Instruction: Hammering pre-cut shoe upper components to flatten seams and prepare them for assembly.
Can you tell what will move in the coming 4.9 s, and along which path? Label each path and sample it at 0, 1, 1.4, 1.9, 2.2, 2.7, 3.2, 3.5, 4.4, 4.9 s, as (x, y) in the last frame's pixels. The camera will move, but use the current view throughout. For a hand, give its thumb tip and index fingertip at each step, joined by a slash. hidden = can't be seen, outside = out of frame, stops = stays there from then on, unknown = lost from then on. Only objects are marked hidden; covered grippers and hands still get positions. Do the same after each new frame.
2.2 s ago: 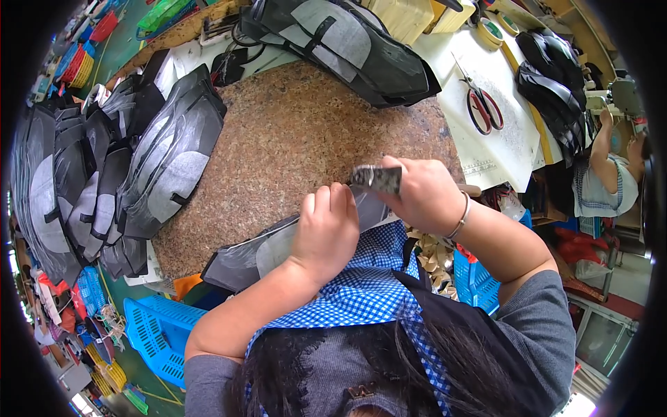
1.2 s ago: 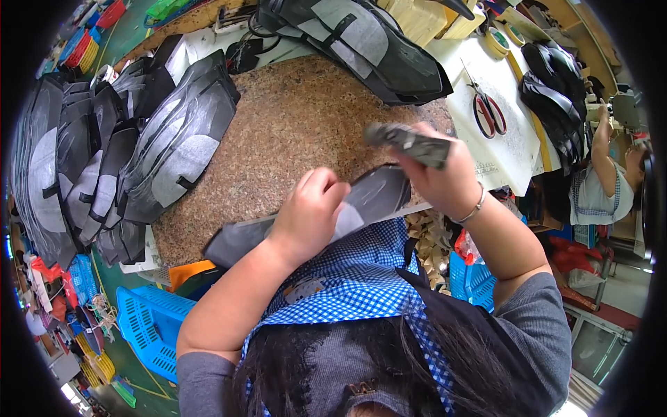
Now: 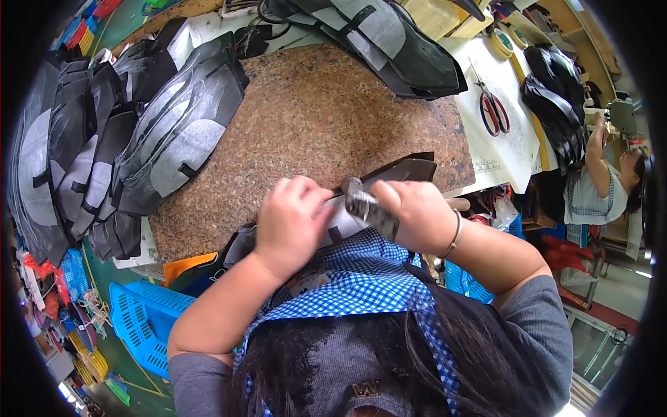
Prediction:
metal hammer with wooden handle: (372, 210) (326, 199) (304, 244) (361, 170) (349, 192) (321, 217) (308, 209) (316, 192) (432, 31) (175, 114)
black and grey shoe upper piece: (339, 220) (323, 232) (328, 229) (357, 200) (355, 204) (364, 191) (363, 192) (357, 191) (370, 17) (378, 15)
black and grey shoe upper piece: (188, 141) (188, 141) (188, 141) (188, 141) (188, 141) (188, 141) (188, 141) (188, 141) (188, 139) (185, 154)
left hand: (327, 209)/(327, 196) (287, 235)/(288, 224) (277, 237)/(274, 234) (297, 221)/(296, 204) (297, 228)/(301, 213) (284, 229)/(283, 215) (292, 244)/(286, 225) (274, 236)/(261, 239) (209, 147)/(185, 137) (225, 175)/(203, 158)
right hand: (379, 204)/(382, 191) (327, 217)/(337, 205) (314, 237)/(318, 225) (359, 195)/(363, 177) (347, 205)/(350, 188) (328, 220)/(330, 201) (320, 218)/(319, 199) (335, 199)/(332, 187) (417, 27)/(437, 32) (194, 128)/(196, 113)

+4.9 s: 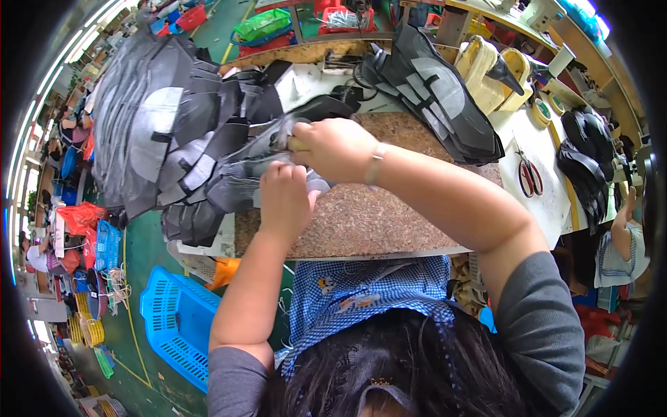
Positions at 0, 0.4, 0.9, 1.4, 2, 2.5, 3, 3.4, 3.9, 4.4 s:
metal hammer with wooden handle: (293, 140) (302, 127) (451, 197) (467, 196) (468, 220) (473, 209) (459, 206) (443, 213) (451, 221) (437, 220)
black and grey shoe upper piece: (283, 175) (289, 276) (369, 245) (390, 242) (381, 250) (375, 244) (370, 246) (368, 246) (365, 250) (369, 252)
black and grey shoe upper piece: hidden (289, 171) (352, 191) (365, 168) (318, 151) stops
left hand: (316, 200)/(303, 181) (324, 284)/(324, 249) (382, 233)/(381, 225) (360, 193)/(350, 148) (391, 242)/(382, 234) (415, 225)/(417, 211) (419, 226)/(424, 218) (416, 226)/(418, 214) (414, 238)/(416, 226) (394, 239)/(398, 230)
right hand: (308, 155)/(308, 144) (313, 138)/(316, 132) (424, 231)/(421, 198) (443, 220)/(445, 188) (444, 235)/(450, 212) (457, 216)/(462, 205) (453, 222)/(467, 211) (444, 224)/(455, 214) (445, 231)/(455, 220) (436, 234)/(444, 223)

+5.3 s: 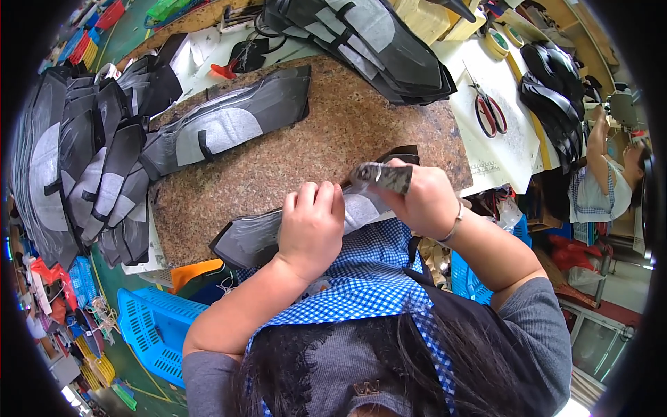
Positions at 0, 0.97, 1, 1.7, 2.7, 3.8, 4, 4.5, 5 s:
metal hammer with wooden handle: (384, 176) (335, 220) (338, 201) (308, 220) (329, 214) (303, 225) (304, 227) (356, 145) (450, 33)
black and grey shoe upper piece: (318, 221) (317, 235) (318, 234) (311, 238) (344, 209) (340, 206) (344, 207) (343, 208) (379, 20)
left hand: (335, 207)/(340, 189) (296, 230)/(294, 220) (294, 231)/(293, 221) (268, 244)/(267, 241) (286, 235)/(288, 219) (284, 237)/(270, 229) (288, 247)/(282, 240) (268, 237)/(255, 245) (228, 133)/(212, 106)
right hand: (382, 195)/(389, 176) (342, 222)/(350, 210) (343, 214)/(350, 202) (306, 235)/(312, 218) (339, 222)/(340, 206) (306, 229)/(316, 215) (315, 231)/(313, 215) (342, 175)/(351, 149) (405, 39)/(413, 37)

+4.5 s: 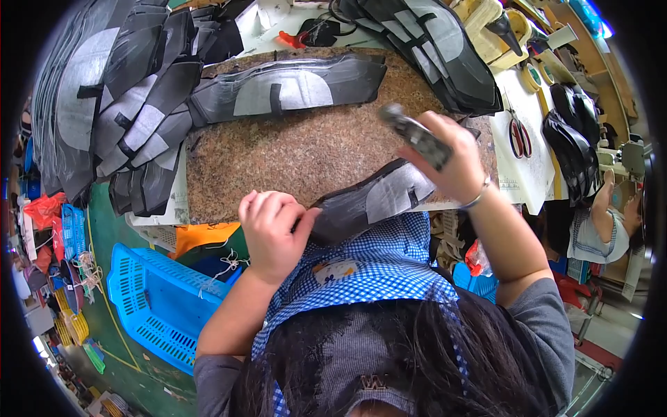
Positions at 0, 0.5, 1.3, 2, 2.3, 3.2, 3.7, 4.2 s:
metal hammer with wooden handle: (417, 137) (506, 62) (308, 54) (445, 157) (442, 156) (438, 177) (430, 181) (426, 179)
black and grey shoe upper piece: (398, 190) (451, 34) (464, 50) stops
black and grey shoe upper piece: (282, 88) (291, 93) (313, 127) (343, 210) (347, 197) (346, 202) (342, 205) (339, 209)
left hand: (313, 208)/(298, 213) (290, 98)/(280, 69) (295, 148)/(293, 128) (358, 200)/(362, 180) (400, 181)/(403, 168) (402, 176)/(402, 170) (389, 188)/(392, 179) (381, 197)/(385, 187)
right hand: (398, 161)/(411, 139) (471, 58)/(474, 57) (312, 75)/(323, 68) (417, 195)/(417, 174) (432, 174)/(440, 158) (438, 185)/(447, 173) (433, 187)/(442, 175) (422, 192)/(429, 179)

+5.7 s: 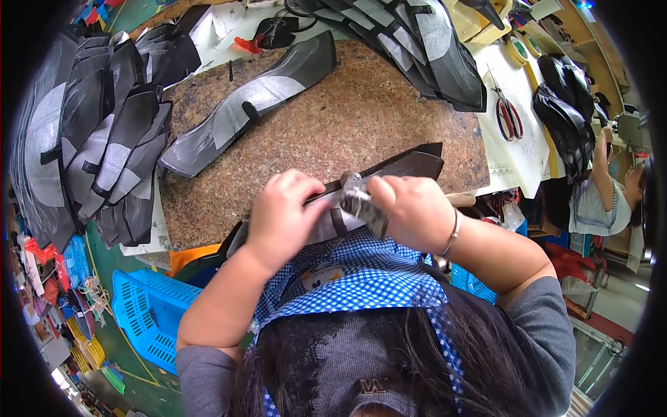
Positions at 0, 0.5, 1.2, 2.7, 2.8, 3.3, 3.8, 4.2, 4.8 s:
metal hammer with wooden handle: (364, 205) (344, 203) (317, 191) (326, 198) (326, 166) (329, 183) (338, 157) (437, 155) (504, 53)
black and grey shoe upper piece: (336, 214) (333, 220) (328, 222) (358, 198) (361, 196) (361, 195) (364, 194) (336, 181) (436, 21)
black and grey shoe upper piece: (250, 104) (250, 104) (250, 104) (250, 104) (250, 104) (250, 104) (250, 104) (250, 100) (322, 204)
left hand: (318, 206)/(323, 190) (304, 221)/(306, 209) (280, 222)/(279, 219) (297, 218)/(282, 202) (299, 219)/(284, 206) (302, 221)/(291, 214) (289, 219)/(277, 223) (232, 77)/(231, 75) (324, 223)/(302, 184)
right hand: (377, 202)/(380, 190) (351, 209)/(355, 197) (323, 212)/(329, 196) (324, 203)/(331, 183) (318, 192)/(328, 174) (328, 206)/(333, 188) (347, 172)/(351, 154) (419, 153)/(420, 131) (470, 48)/(477, 57)

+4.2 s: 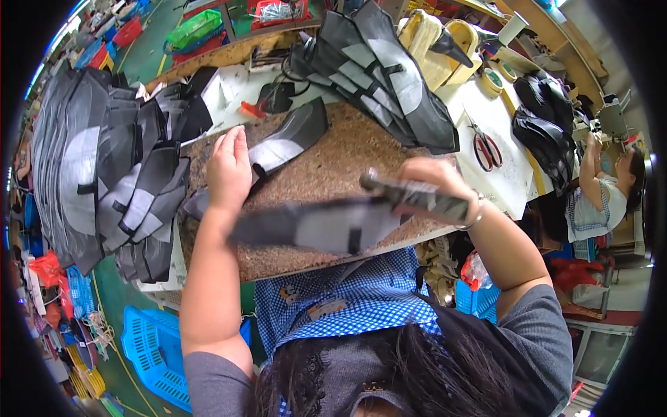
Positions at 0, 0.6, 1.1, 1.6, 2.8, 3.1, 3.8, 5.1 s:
metal hammer with wooden handle: (417, 197) (472, 94) (417, 198) (411, 188) (412, 210) (403, 191) (393, 208) (396, 205)
black and grey shoe upper piece: (336, 226) (409, 78) stops
black and grey shoe upper piece: (261, 158) (326, 243) (326, 269) (326, 251) (326, 251) (323, 250) (325, 254) (332, 246)
left hand: (245, 139)/(244, 135) (326, 258)/(308, 228) (337, 269)/(303, 260) (366, 223)/(370, 212) (375, 217)/(376, 206) (370, 223)/(375, 213) (359, 230)/(362, 220) (357, 231)/(356, 222)
right hand: (402, 197)/(402, 179) (442, 96)/(449, 103) (396, 240)/(404, 225) (396, 204)/(389, 206) (412, 223)/(419, 207) (404, 200)/(420, 191) (398, 219)/(409, 208) (394, 224)/(399, 210)

